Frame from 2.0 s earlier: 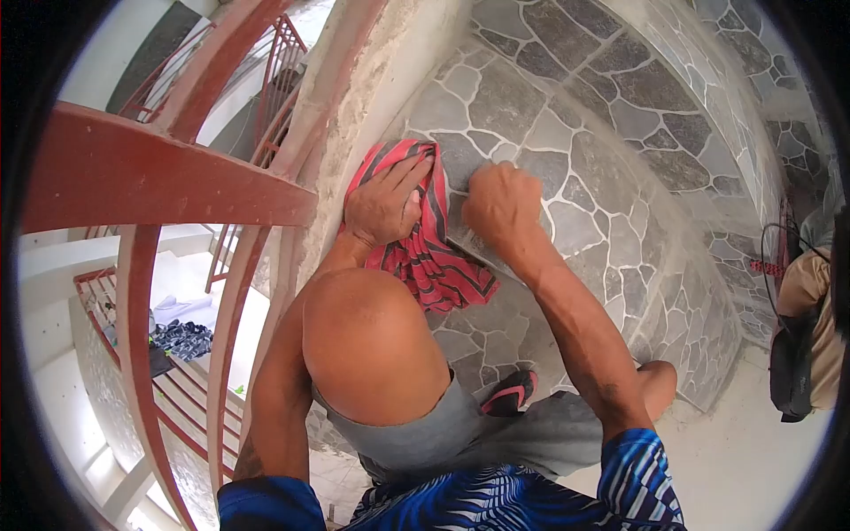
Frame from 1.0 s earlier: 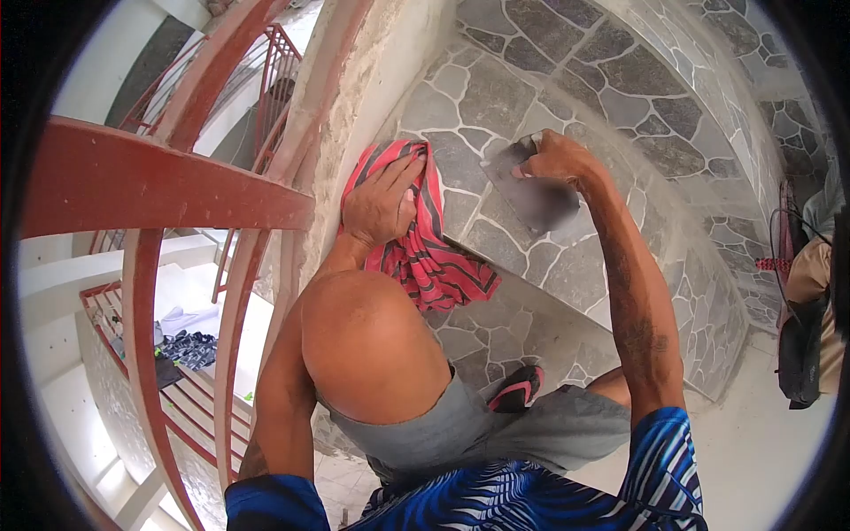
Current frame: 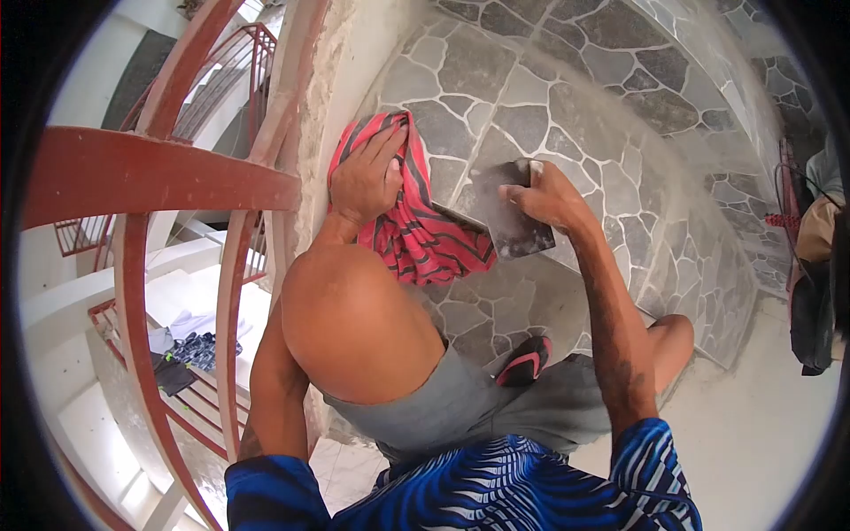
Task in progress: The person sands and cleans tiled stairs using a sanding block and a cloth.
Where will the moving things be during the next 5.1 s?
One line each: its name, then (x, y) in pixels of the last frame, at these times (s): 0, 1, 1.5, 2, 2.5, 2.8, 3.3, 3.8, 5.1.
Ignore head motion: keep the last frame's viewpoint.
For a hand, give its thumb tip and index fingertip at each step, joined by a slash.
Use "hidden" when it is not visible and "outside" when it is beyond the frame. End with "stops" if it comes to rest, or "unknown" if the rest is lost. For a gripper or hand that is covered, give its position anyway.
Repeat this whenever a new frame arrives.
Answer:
red cloth with dark stripes: (409, 212) (403, 211) (400, 211) (398, 211) (412, 213) (431, 232) (471, 132) (479, 174) (425, 165)
flat metal scraper: (513, 208) (492, 232) (492, 221) (494, 233) (548, 208) (767, 106) (727, 74) (727, 85) (725, 75)
left hand: (393, 163)/(404, 130) (396, 164)/(407, 129) (391, 162)/(402, 128) (391, 162)/(401, 127) (414, 173)/(412, 136) (431, 201)/(429, 169) (515, 31)/(513, 4) (511, 138)/(515, 101) (450, 86)/(434, 51)
right hand: (502, 195)/(503, 188) (486, 214)/(496, 207) (487, 198)/(494, 195) (485, 208)/(497, 204) (553, 192)/(559, 188) (794, 116)/(793, 92) (752, 66)/(747, 68) (749, 69)/(743, 75) (748, 68)/(739, 75)

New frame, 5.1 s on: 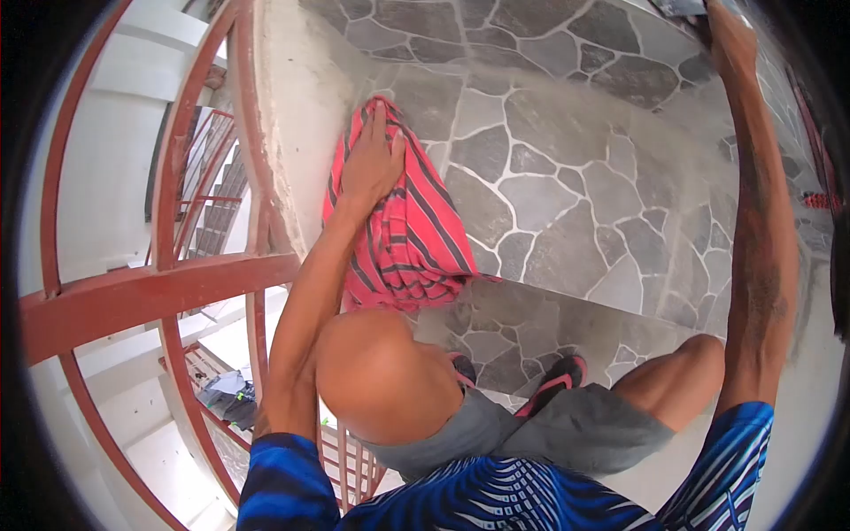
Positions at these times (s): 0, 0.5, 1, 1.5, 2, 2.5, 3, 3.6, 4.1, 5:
red cloth with dark stripes: (398, 219) (479, 249) (506, 272) (391, 228) (439, 196) (532, 231) (517, 196) (511, 219) (552, 236) (479, 219)
flat metal scraper: (684, 7) hidden hidden hidden hidden outside (667, 9) (672, 5) (672, 1) hidden
left hand: (400, 139)/(378, 108) (531, 252)/(549, 213) (579, 336)/(608, 319) (328, 128)/(296, 75) (498, 100)/(470, 70) (611, 222)/(649, 199) (605, 132)/(588, 97) (481, 105)/(474, 87) (666, 200)/(669, 163) (445, 121)/(415, 91)
right hand: outside outside outside outside outside outside outside outside outside (613, 96)/(602, 75)

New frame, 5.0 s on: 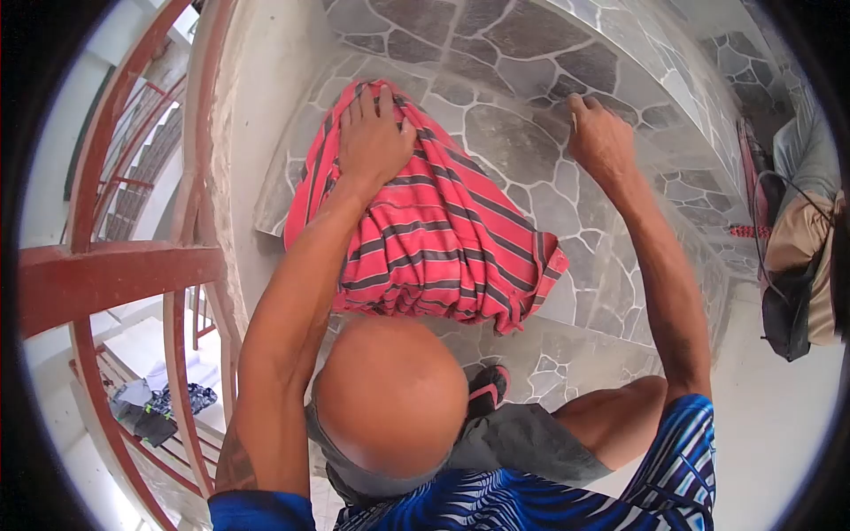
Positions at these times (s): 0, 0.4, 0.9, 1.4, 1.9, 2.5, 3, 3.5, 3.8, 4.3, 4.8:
red cloth with dark stripes: (422, 226) (410, 221) (413, 220) (448, 208) (440, 195) (449, 196) (460, 204) (501, 225) (468, 204) (494, 217) (404, 208)
flat metal scraper: hidden hidden hidden (659, 55) (646, 61) (647, 70) (653, 78) (638, 67) (644, 68) (643, 62) (643, 57)
left hand: (405, 121)/(382, 85) (405, 118)/(381, 84) (416, 128)/(400, 79) (528, 153)/(580, 165) (459, 93)/(489, 85) (481, 102)/(521, 105) (491, 111)/(532, 119) (614, 177)/(636, 185) (511, 122)/(536, 116) (584, 163)/(606, 167) (372, 87)/(380, 68)
right hand: (578, 126)/(572, 106) (547, 122)/(543, 109) (576, 109)/(576, 96) (685, 42)/(683, 61) (689, 47)/(678, 71) (684, 43)/(675, 61) (689, 44)/(674, 57) (684, 38)/(675, 53) (691, 44)/(678, 61) stops

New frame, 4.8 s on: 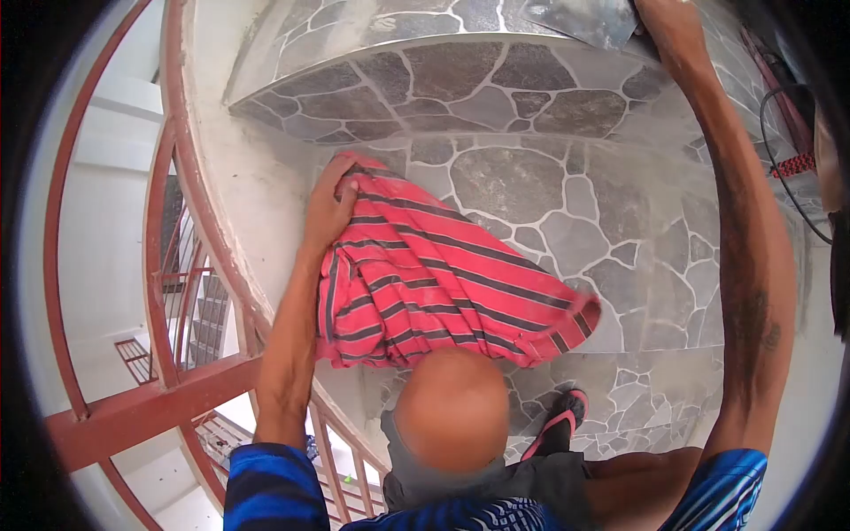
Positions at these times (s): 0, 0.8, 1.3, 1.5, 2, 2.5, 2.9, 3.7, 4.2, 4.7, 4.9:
red cloth with dark stripes: (425, 279) (457, 298) (455, 298) (455, 296) (538, 217) (575, 201) (599, 213) (590, 200) (556, 179) (559, 170) (561, 170)
flat metal scraper: (586, 20) (592, 20) (715, 82) (713, 199) (721, 428) (712, 408) (695, 383) (697, 380) (703, 175) (699, 123) (690, 122)
left hand: (355, 181)/(355, 159) (495, 226)/(517, 191) (428, 203)/(442, 162) (427, 201)/(437, 158) (666, 89)/(715, 67) (610, 97)/(650, 82) (652, 115)/(686, 98) (602, 75)/(649, 49) (550, 53)/(586, 7) (557, 55)/(588, 7) (561, 55)/(593, 6)
right hand: outside/(625, 1) outside (760, 76)/(744, 80) (738, 170)/(735, 176) (734, 418)/(735, 419) (722, 405)/(722, 409) (705, 385)/(703, 387) (710, 383)/(705, 366) (694, 207)/(718, 170) (670, 134)/(717, 124) (662, 133)/(707, 115)

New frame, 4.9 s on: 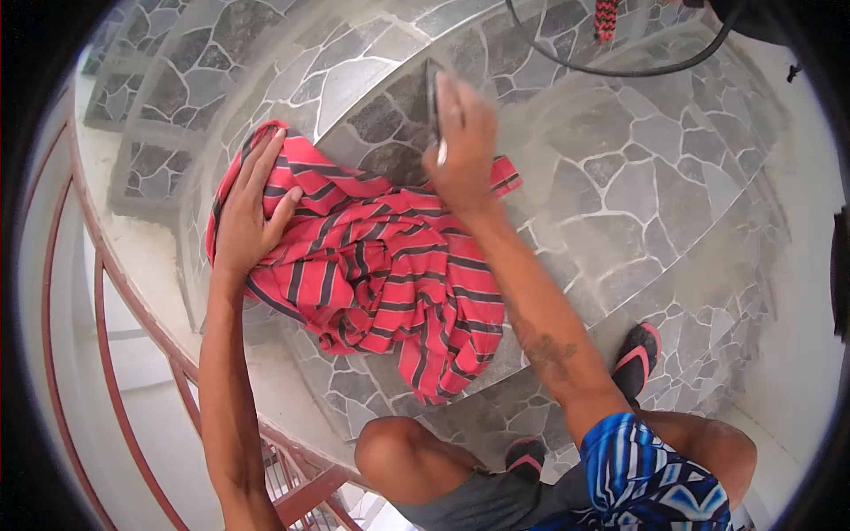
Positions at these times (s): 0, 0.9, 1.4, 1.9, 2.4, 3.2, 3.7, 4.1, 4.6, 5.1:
flat metal scraper: (434, 104) (415, 118) (533, 55) (501, 65) (486, 71) (501, 72) (488, 76) (501, 65) (487, 76) (495, 67)
right hand: (431, 137)/(432, 84) (425, 140)/(432, 82) (525, 51)/(538, 44) (506, 52)/(513, 47) (491, 67)/(494, 54) (488, 75)/(497, 55) (494, 67)/(500, 59) (498, 60)/(505, 48) (499, 66)/(508, 56) (502, 58)/(510, 54)

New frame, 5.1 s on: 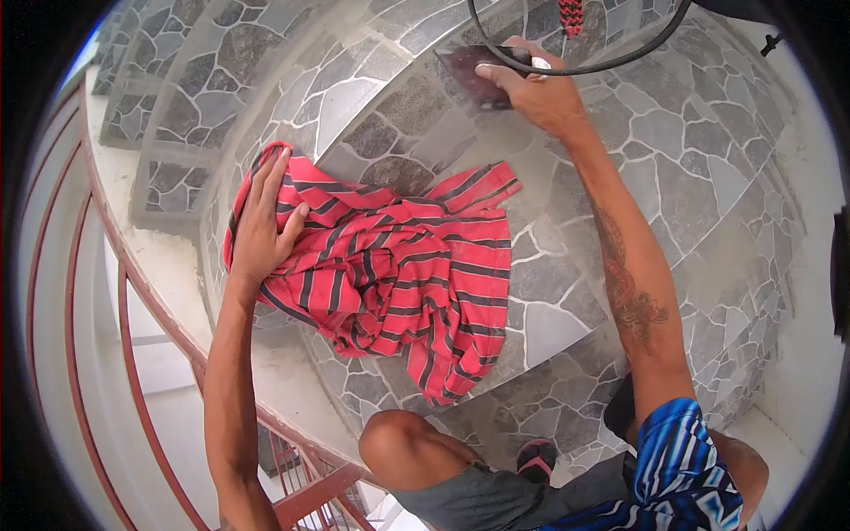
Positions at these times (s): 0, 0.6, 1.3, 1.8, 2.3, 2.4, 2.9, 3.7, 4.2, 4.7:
red cloth with dark stripes: (375, 265) (374, 266) (377, 265) (379, 265) (379, 265) (378, 265) (372, 264) (423, 253) (417, 277) (433, 264)
flat metal scraper: (479, 76) (491, 83) (494, 89) (482, 98) (470, 106) (456, 109) (404, 142) (611, 124) (631, 521) (612, 503)
right hand: (485, 67)/(494, 61) (482, 82)/(490, 68) (485, 85)/(490, 76) (482, 90)/(487, 81) (471, 103)/(474, 94) (454, 121)/(450, 104) (415, 147)/(416, 107) (659, 165)/(627, 113) outside/(654, 513) outside/(636, 499)

